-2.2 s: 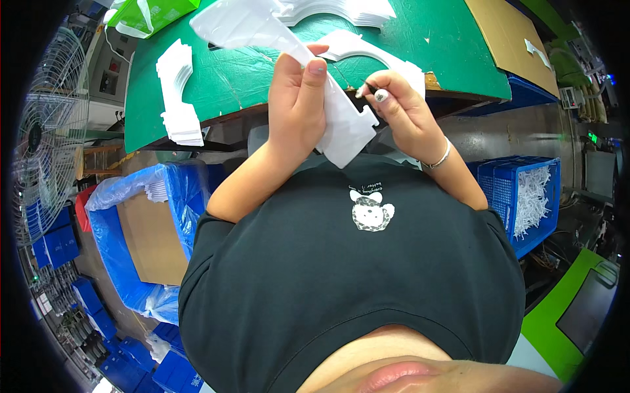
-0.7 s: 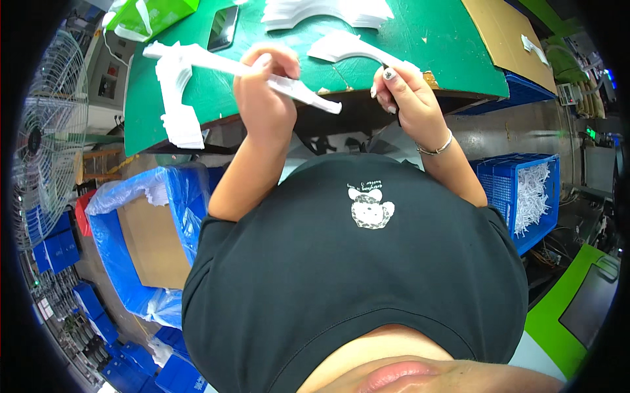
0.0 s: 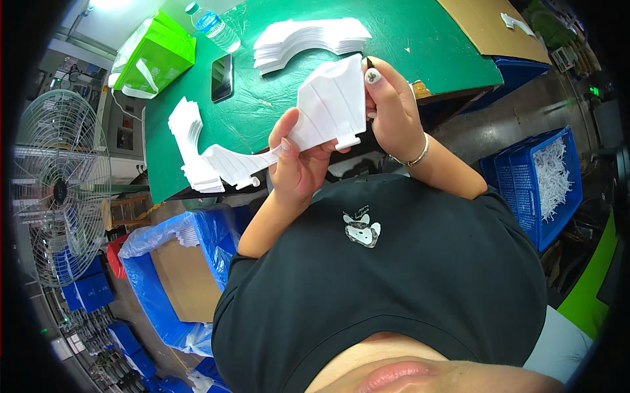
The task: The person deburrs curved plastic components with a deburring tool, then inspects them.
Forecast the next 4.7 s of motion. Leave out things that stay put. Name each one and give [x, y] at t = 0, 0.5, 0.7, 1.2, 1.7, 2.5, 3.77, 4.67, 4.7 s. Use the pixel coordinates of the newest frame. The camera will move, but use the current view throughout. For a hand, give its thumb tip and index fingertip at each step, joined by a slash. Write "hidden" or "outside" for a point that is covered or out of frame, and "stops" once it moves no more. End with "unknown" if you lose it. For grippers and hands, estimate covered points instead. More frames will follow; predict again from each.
white curved plastic component: [276, 153] [278, 163] [281, 167] [299, 181] [262, 125] [306, 132] [315, 123] [275, 122] [275, 122]
black deburring tool: [370, 67] [377, 73] [379, 75] [353, 98] [363, 88] [345, 88] [392, 88] stops
left hand: [280, 146]/[284, 104] [282, 155]/[291, 114] [293, 152]/[301, 104] [329, 144]/[332, 109] [274, 116]/[291, 109] [299, 122]/[330, 118] [286, 132]/[295, 110] [278, 119]/[284, 127] [277, 121]/[283, 128]
right hand: [365, 75]/[350, 89] [367, 84]/[351, 99] [365, 82]/[359, 92] [338, 108]/[350, 115] [344, 97]/[351, 105] [329, 97]/[338, 100] [379, 97]/[399, 101] [374, 102]/[372, 100] [373, 102]/[372, 99]

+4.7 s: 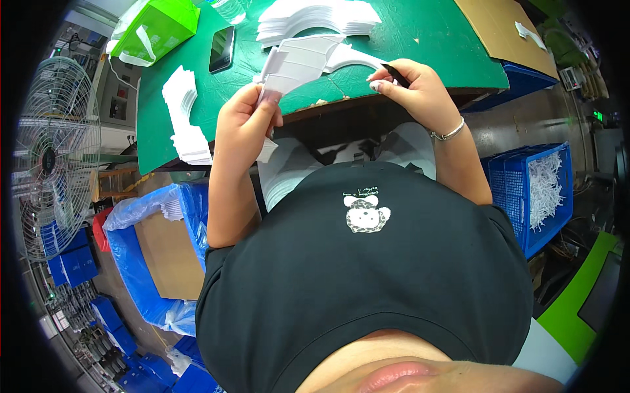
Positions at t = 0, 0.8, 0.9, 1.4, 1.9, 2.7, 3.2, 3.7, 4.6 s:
white curved plastic component: [274, 90] [189, 104] [174, 116] stops
white curved plastic component: [369, 59] [369, 59] [369, 59] [361, 36] [361, 47] [313, 98] [338, 121] [338, 123] [347, 149]
black deburring tool: [396, 75] [418, 66] [419, 64] [432, 52] [430, 65] [424, 66] [365, 95] [352, 103] [365, 122]
left hand: [275, 93]/[280, 101] [177, 142]/[192, 107] [173, 127]/[185, 115] [185, 115]/[175, 110] [252, 112]/[235, 85] [264, 105]/[277, 88] [308, 129]/[322, 110] [318, 134]/[330, 116] [325, 158]/[345, 142]
right hand: [378, 84]/[376, 82] [401, 72]/[419, 65] [403, 70]/[421, 65] [416, 54]/[415, 51] [415, 66]/[413, 68] [411, 65]/[404, 64] [364, 100]/[348, 84] [359, 109]/[348, 90] [374, 126]/[356, 123]

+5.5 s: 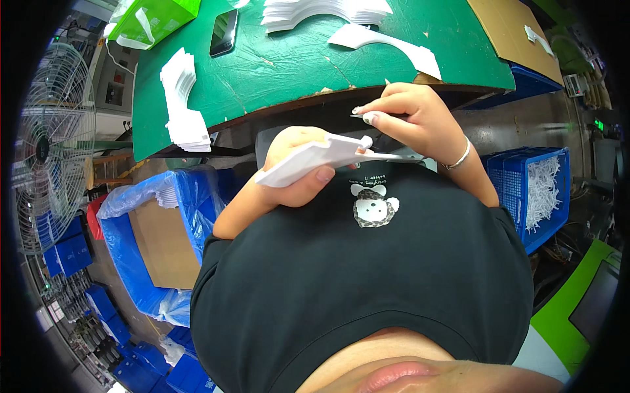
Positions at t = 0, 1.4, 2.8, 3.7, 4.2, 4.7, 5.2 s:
white curved plastic component: [366, 155] [293, 71] [375, 74] [293, 96] [299, 103] [297, 106] [323, 134]
black deburring tool: [379, 116] [371, 107] [363, 158] [414, 41] [408, 45] [415, 52] [393, 72]
left hand: [335, 168]/[354, 151] [296, 67]/[322, 65] [388, 97]/[380, 101] [266, 87]/[286, 80] [274, 92]/[298, 99] [276, 97]/[313, 105] [347, 131]/[357, 118]
right hand: [376, 116]/[367, 108] [358, 110]/[357, 113] [356, 172]/[368, 173] [401, 44]/[390, 50] [401, 51]/[384, 60] [400, 57]/[388, 68] [376, 72]/[376, 80]

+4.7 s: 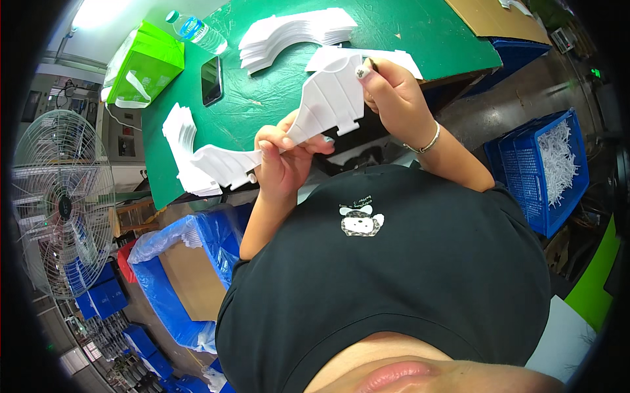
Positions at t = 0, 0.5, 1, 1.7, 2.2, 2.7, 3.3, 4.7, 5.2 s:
white curved plastic component: [276, 149] [298, 172] [296, 177] [294, 125] [301, 127] [301, 127] [307, 138] [262, 117] [229, 139]
black deburring tool: [373, 67] [355, 94] [345, 105] [353, 79] [348, 99] [392, 66] [387, 87] [397, 109] [367, 119]
left hand: [256, 145]/[289, 145] [317, 166]/[331, 147] [327, 157]/[327, 145] [286, 105]/[311, 108] [295, 108]/[316, 109] [299, 128]/[303, 109] [297, 142]/[301, 117] [206, 133]/[180, 121] [263, 121]/[276, 94]
right hand: [359, 77]/[353, 90] [336, 101]/[345, 105] [331, 110]/[342, 119] [326, 88]/[356, 97] [327, 101]/[345, 104] [367, 73]/[393, 81] [373, 92]/[386, 94] [389, 96]/[385, 103] [360, 128]/[358, 129]

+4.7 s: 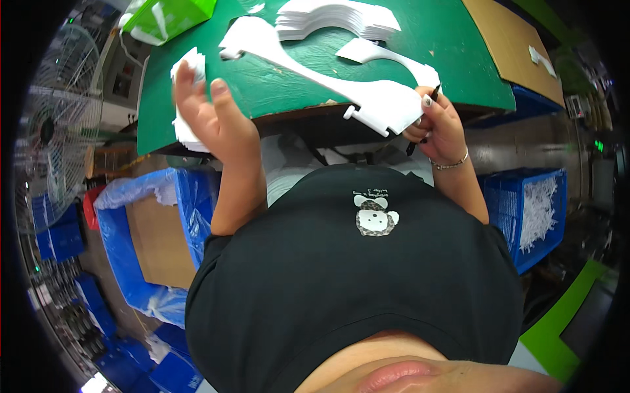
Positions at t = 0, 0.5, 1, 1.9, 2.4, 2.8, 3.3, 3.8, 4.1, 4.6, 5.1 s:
white curved plastic component: [313, 76] [273, 85] [266, 90] [180, 105] stops
white curved plastic component: [395, 56] [395, 56] [395, 56] [404, 43] [332, 74] [354, 114] [356, 117] [364, 127] [369, 133] [379, 155] [372, 148]
black deburring tool: [425, 116] [384, 118] [436, 77] [455, 85] [410, 80] [371, 85] [367, 98] [374, 107] [384, 104] [379, 114] [391, 127]
left hand: [234, 77]/[209, 57] [294, 86]/[311, 65] [285, 92]/[293, 63] [184, 94]/[172, 96] [288, 81]/[300, 64] [328, 115]/[343, 103] [340, 126]/[352, 111] [344, 132]/[357, 117] [353, 143]/[366, 125] [368, 168]/[382, 150] [358, 157]/[373, 143]
right hand: [421, 101]/[415, 107] [374, 124]/[371, 124] [422, 80]/[435, 68] [442, 75]/[439, 71] [402, 86]/[391, 84] [379, 90]/[365, 78] [377, 102]/[367, 85] [383, 111]/[369, 98] [389, 108]/[374, 100] [378, 114]/[367, 109] [398, 123]/[377, 128]

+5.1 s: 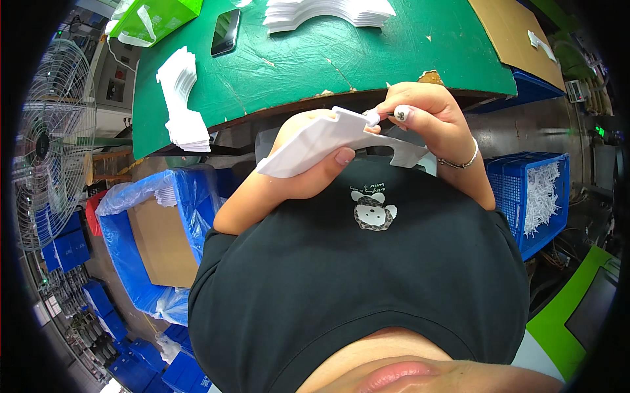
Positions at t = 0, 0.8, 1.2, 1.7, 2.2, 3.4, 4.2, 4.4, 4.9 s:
white curved plastic component: [372, 140] [359, 133] [320, 72] [325, 60] [343, 64] [331, 62] [287, 103] [300, 113] [306, 119]
black deburring tool: [392, 118] [420, 109] [406, 106] [378, 109] [377, 144] [385, 128] [433, 69] [435, 51] [427, 58]
left hand: [357, 151]/[372, 135] [334, 146]/[350, 120] [314, 67]/[340, 63] [330, 57]/[346, 53] [351, 67]/[365, 62] [343, 66]/[353, 56] [291, 81]/[325, 56] [298, 97]/[334, 61] [299, 110]/[340, 69]
right hand: [398, 114]/[377, 120] [411, 128]/[397, 123] [384, 116]/[389, 114] [382, 116]/[375, 119] [367, 165]/[370, 153] [374, 146]/[367, 143] [416, 68]/[410, 62] [426, 55]/[412, 59] [419, 62]/[397, 71]

